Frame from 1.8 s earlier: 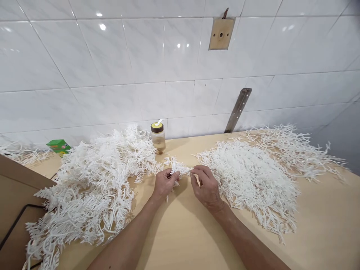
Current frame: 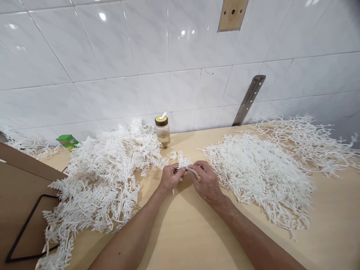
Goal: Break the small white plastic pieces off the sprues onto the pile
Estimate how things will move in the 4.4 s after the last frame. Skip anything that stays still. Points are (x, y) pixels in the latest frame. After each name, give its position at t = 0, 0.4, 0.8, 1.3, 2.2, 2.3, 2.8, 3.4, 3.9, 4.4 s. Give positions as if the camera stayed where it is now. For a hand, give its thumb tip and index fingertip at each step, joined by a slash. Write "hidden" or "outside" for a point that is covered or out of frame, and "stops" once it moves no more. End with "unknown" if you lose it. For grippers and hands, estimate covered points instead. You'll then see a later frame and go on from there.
white plastic branched sprue: (182, 164) (181, 164) (183, 163) (183, 162) (184, 162) (184, 163) (187, 169) (186, 170) (188, 169) (191, 171)
left hand: (186, 167)/(182, 176) (186, 168)/(183, 178) (187, 168)/(184, 177) (185, 166)/(182, 173) (181, 163)/(177, 171) (182, 163)/(179, 170) (184, 165)/(181, 169) (190, 171)/(188, 172) (190, 170)/(185, 176) (187, 167)/(182, 175)
right hand: (192, 171)/(188, 168) (191, 171)/(187, 168) (193, 170)/(189, 170) (190, 171)/(187, 173) (188, 177)/(187, 179) (194, 173)/(193, 174) (201, 165)/(199, 166) (194, 169)/(193, 172) (195, 169)/(194, 172) (211, 164)/(209, 165)

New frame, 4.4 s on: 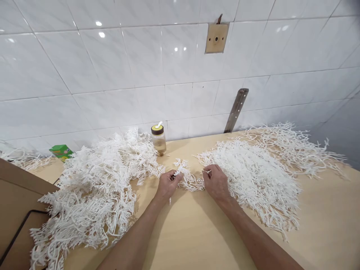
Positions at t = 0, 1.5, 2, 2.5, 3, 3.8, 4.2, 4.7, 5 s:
left hand: (183, 173)/(178, 182) (187, 178)/(184, 178) (186, 176)/(186, 179) (185, 175)/(183, 181) (186, 176)/(183, 182) (185, 176)/(181, 183) (184, 174)/(182, 181) (186, 176)/(181, 184) (186, 177)/(184, 180)
right hand: (206, 170)/(204, 171) (202, 169)/(200, 167) (189, 176)/(189, 177) (190, 176)/(189, 178) (191, 174)/(191, 178) (208, 170)/(206, 173) (194, 173)/(193, 174) (193, 175)/(192, 179) (208, 168)/(207, 169)

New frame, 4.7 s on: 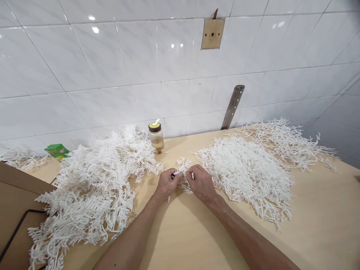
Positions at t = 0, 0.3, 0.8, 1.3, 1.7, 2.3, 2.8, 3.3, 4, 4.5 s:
white plastic branched sprue: (184, 178) (189, 180) (186, 180) (186, 181) (186, 182) (186, 181) (188, 182) (184, 190) (186, 197) (188, 200)
left hand: (184, 173)/(179, 181) (183, 174)/(182, 177) (186, 177)/(183, 176) (181, 171)/(179, 173) (181, 172)/(182, 170) (183, 173)/(177, 171) (183, 174)/(183, 176) (181, 173)/(180, 175) (186, 177)/(185, 180) (189, 180)/(187, 185)
right hand: (190, 172)/(189, 176) (205, 165)/(204, 166) (186, 173)/(186, 175) (187, 173)/(188, 178) (186, 174)/(187, 172) (185, 175)/(189, 172) (187, 171)/(191, 172) (186, 173)/(189, 175) (194, 170)/(193, 169) (189, 179)/(185, 179)

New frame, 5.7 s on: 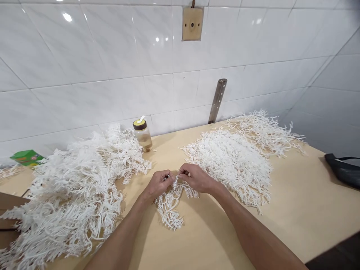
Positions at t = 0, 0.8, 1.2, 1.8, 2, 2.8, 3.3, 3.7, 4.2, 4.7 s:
left hand: (177, 177)/(173, 183) (175, 177)/(171, 183) (171, 173)/(169, 179) (172, 173)/(172, 178) (174, 174)/(173, 179) (174, 178)/(176, 181) (175, 176)/(172, 184) (173, 173)/(172, 178) (173, 173)/(172, 178) (175, 175)/(174, 179)
right hand: (181, 175)/(182, 178) (182, 166)/(183, 170) (190, 159)/(191, 161) (182, 164)/(178, 165) (176, 171)/(173, 173) (176, 177)/(179, 180) (179, 173)/(180, 175) (192, 163)/(192, 164) (184, 165)/(181, 163) (177, 176)/(177, 178)

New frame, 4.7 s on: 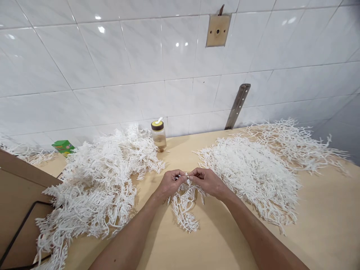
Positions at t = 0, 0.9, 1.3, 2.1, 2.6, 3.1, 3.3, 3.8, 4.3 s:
right hand: (190, 178)/(190, 180) (200, 172)/(201, 176) (198, 168)/(197, 169) (192, 173)/(194, 178) (191, 173)/(190, 181) (189, 179)/(190, 181) (189, 179)/(189, 181) (189, 179)/(190, 183) (191, 175)/(190, 177)

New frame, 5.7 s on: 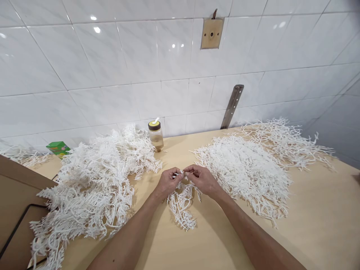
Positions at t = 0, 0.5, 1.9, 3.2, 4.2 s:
right hand: (187, 173)/(184, 173) (187, 176)/(185, 176) (188, 176)/(188, 179) (186, 174)/(186, 178) (204, 160)/(203, 161)

